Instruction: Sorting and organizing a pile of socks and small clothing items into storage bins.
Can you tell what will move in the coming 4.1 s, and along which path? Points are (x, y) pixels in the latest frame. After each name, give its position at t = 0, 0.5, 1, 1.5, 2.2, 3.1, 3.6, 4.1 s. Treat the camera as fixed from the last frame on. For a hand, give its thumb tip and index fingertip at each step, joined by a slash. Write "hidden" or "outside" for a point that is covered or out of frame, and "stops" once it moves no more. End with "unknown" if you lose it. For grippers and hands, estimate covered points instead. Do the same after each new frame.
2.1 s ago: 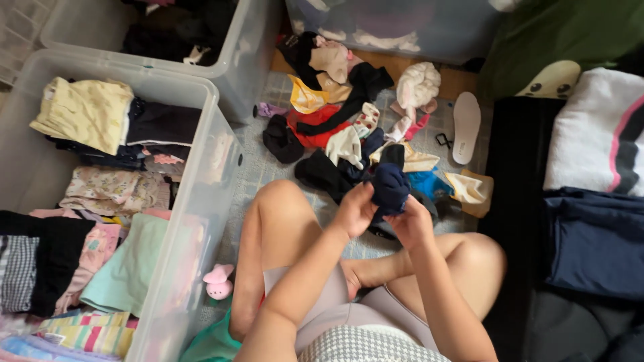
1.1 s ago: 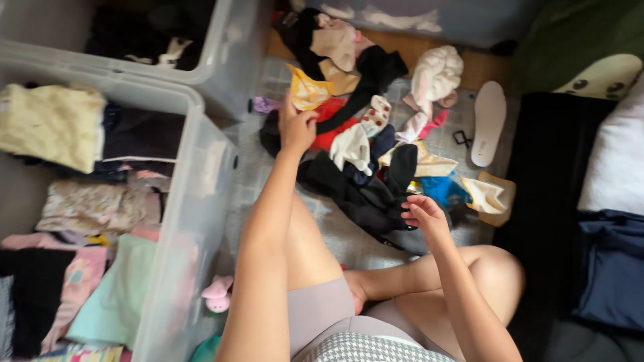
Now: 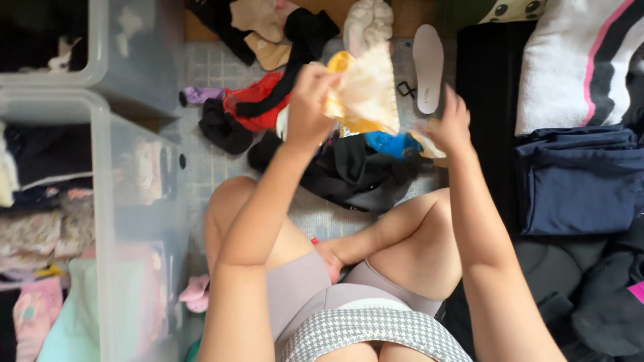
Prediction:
navy bunched sock: (307, 104) (307, 104) (307, 104) (307, 104) (411, 111) (432, 95) (427, 89) (427, 89)
yellow and white cloth: (364, 90) (269, 155) (180, 175) (174, 202) (188, 218) stops
cream cloth with yellow edge: (429, 144) (299, 164) hidden hidden (193, 249) stops
white glove: (283, 123) (283, 123) (283, 123) (283, 123) (307, 108) (393, 98) stops
long plain black sock: (282, 85) (282, 85) (282, 85) (282, 85) (282, 85) (260, 114) (359, 128) (365, 112)
left hand: (347, 105)/(340, 76) (279, 136)/(265, 114) (200, 175)/(197, 164) (208, 196)/(205, 196) (303, 125)/(296, 111) (290, 89)/(292, 79) (390, 149)/(395, 139) (280, 135)/(280, 120)
right hand: (417, 134)/(443, 90) (308, 120)/(293, 116) (278, 134)/(275, 127) (315, 144)/(316, 122) (445, 99)/(433, 90) (426, 113)/(448, 91) (404, 123)/(379, 127) (428, 113)/(451, 92)

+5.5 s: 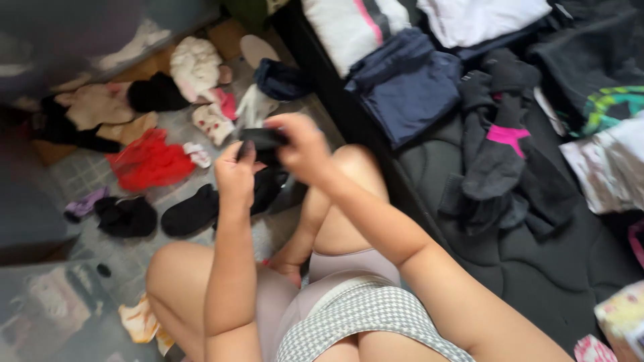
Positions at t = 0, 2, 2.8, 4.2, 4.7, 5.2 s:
black sock with gold logo: (191, 212) (191, 212) (143, 219) (220, 205) (187, 176) (187, 176)
black sock with gold logo: (70, 131) (70, 131) (70, 131) (70, 131) (70, 131) (102, 112)
dark gray sock: hidden (279, 158) (273, 141) (256, 126) stops
left hand: (258, 145)/(263, 143) (244, 175)/(235, 169) (123, 239)/(131, 212) (238, 191)/(237, 178) (152, 144)/(135, 141) (86, 133)/(78, 127)
right hand: (283, 143)/(272, 120) (458, 72)/(464, 66) (285, 128)/(283, 121) (282, 145)/(274, 127) (275, 139)/(275, 109) (271, 147)/(269, 136)

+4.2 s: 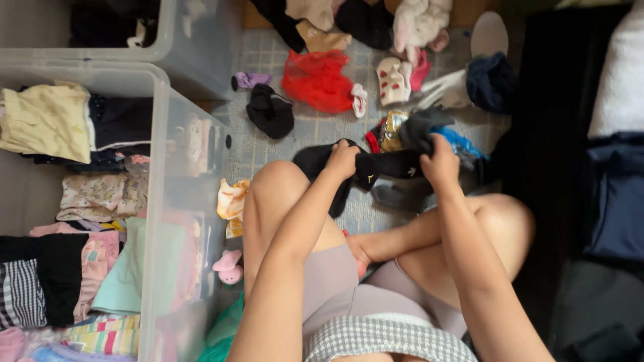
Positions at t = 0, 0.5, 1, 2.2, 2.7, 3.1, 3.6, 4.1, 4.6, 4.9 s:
black sock with gold logo: (337, 171) (347, 139) (347, 139) (347, 139) (355, 164) (444, 205) (505, 155) (494, 142) (546, 160) (436, 147)
black sock with gold logo: (281, 22) (281, 22) (321, 38) (369, 188) (480, 170) (488, 130) (514, 119) (509, 126) (552, 146) (444, 129)
left hand: (352, 164)/(360, 153) (313, 70)/(303, 58) (296, 41)/(292, 31) (359, 176)/(364, 162) (374, 148)/(374, 141) (471, 179)/(461, 157) (453, 173)/(449, 120) (422, 145)/(414, 129) (389, 109)/(385, 105) (478, 138)/(465, 121)
right hand: (425, 158)/(432, 136) (426, 150)/(452, 124) (421, 156)/(425, 144) (389, 215)/(383, 181) (517, 171)/(508, 159) (513, 149)/(510, 124) (573, 117)/(573, 101) (569, 123)/(563, 113) (586, 138)/(579, 133) (469, 150)/(469, 145)

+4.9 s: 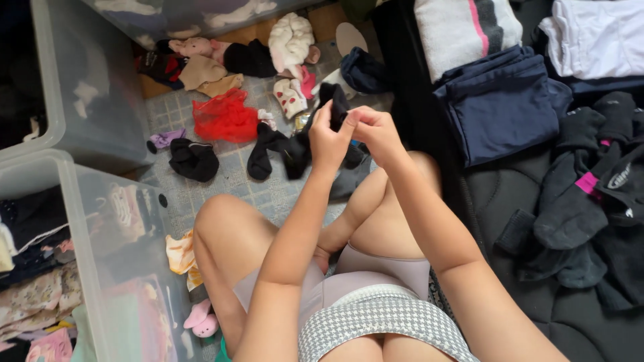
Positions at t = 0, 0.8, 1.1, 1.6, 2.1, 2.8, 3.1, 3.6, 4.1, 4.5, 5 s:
black sock with gold logo: (317, 126) (490, 173) outside hidden hidden hidden hidden hidden hidden hidden hidden
black sock with gold logo: (324, 113) (473, 170) outside hidden hidden hidden hidden hidden hidden hidden hidden
long black sock with white logo: (269, 149) (269, 149) (269, 149) (269, 149) (269, 149) (269, 149) (269, 149) (273, 161) (262, 165) stops
black ankle sock: (249, 58) (249, 58) (249, 58) (249, 58) (249, 58) (299, 114) (304, 157) (302, 171) (303, 176) stops
beige socks: (209, 76) (209, 76) (209, 76) (209, 76) (209, 76) (209, 76) (209, 76) (209, 76) (209, 76) (204, 85) (266, 106)
left hand: (347, 109)/(336, 101) (460, 157)/(459, 129) (524, 174)/(536, 130) (429, 163)/(426, 140) (290, 141)/(283, 130) (297, 112)/(297, 103) (292, 163)/(296, 145) (261, 176)/(257, 162) (238, 136)/(225, 130) (245, 100)/(222, 80) (242, 108)/(240, 105)
right hand: (351, 121)/(350, 118) (457, 191)/(499, 154) outside (584, 143)/outside (337, 128)/(332, 115) (314, 132)/(327, 98) (333, 152)/(330, 149) (328, 159)/(326, 155) (325, 162)/(323, 157) stops

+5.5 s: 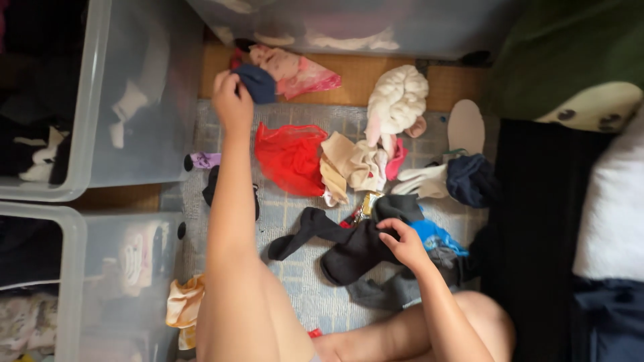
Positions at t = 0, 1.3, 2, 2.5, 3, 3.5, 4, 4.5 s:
long black sock with white logo: (312, 228) (312, 228) (312, 228) (312, 228) (368, 252) (352, 223) (383, 252) (312, 255)
black ankle sock: (357, 253) (356, 267) stops
blue-gray ankle sock: (256, 82) (423, 262) outside hidden hidden hidden hidden hidden
red and black patterned sock: (240, 60) (403, 241) (403, 241) (403, 241) (403, 241) (403, 241) (462, 244) (463, 255)
left hand: (243, 88)/(242, 85) (432, 249)/(452, 221) outside (435, 230)/(437, 222) (344, 235)/(341, 228) (323, 238)/(327, 232) (335, 216)/(326, 193) (279, 232)/(276, 225)
right hand: (381, 238)/(380, 228) outside outside (573, 300)/(612, 267) (407, 246)/(404, 242) (394, 223)/(389, 218) (441, 241)/(445, 232) (308, 260)/(313, 217)

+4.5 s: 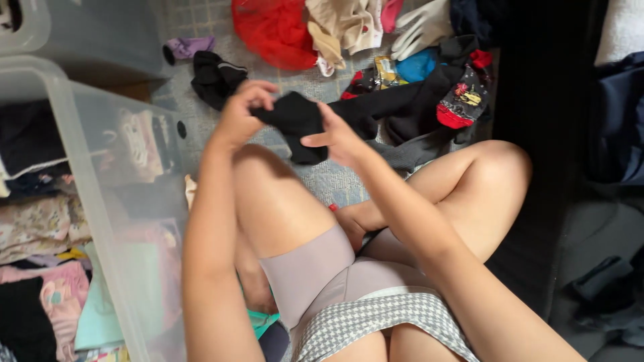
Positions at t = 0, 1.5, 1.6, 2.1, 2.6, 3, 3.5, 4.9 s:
long black sock with white logo: (307, 121) (277, 96) (280, 93) (335, 133) stops
black ankle sock: (415, 116) (415, 116) (415, 116) (409, 111) (459, 79) (353, 51) (328, 177) hidden
black sock with white stripe: (217, 78) (217, 78) (217, 78) (217, 78) (217, 78) (217, 78) (217, 78) (271, 107)
left hand: (274, 118)/(268, 108) outside (200, 10)/(192, 2) (357, 99)/(354, 88) (418, 33)/(414, 14) outside (336, 143)/(341, 111) (214, 66)/(199, 53)
right hand: (307, 140)/(306, 100) (352, 132)/(354, 132) (356, 148)/(360, 144) (410, 105)/(406, 95) (427, 110)/(422, 88) (402, 82)/(394, 64) (350, 133)/(342, 128) (334, 162)/(329, 151)

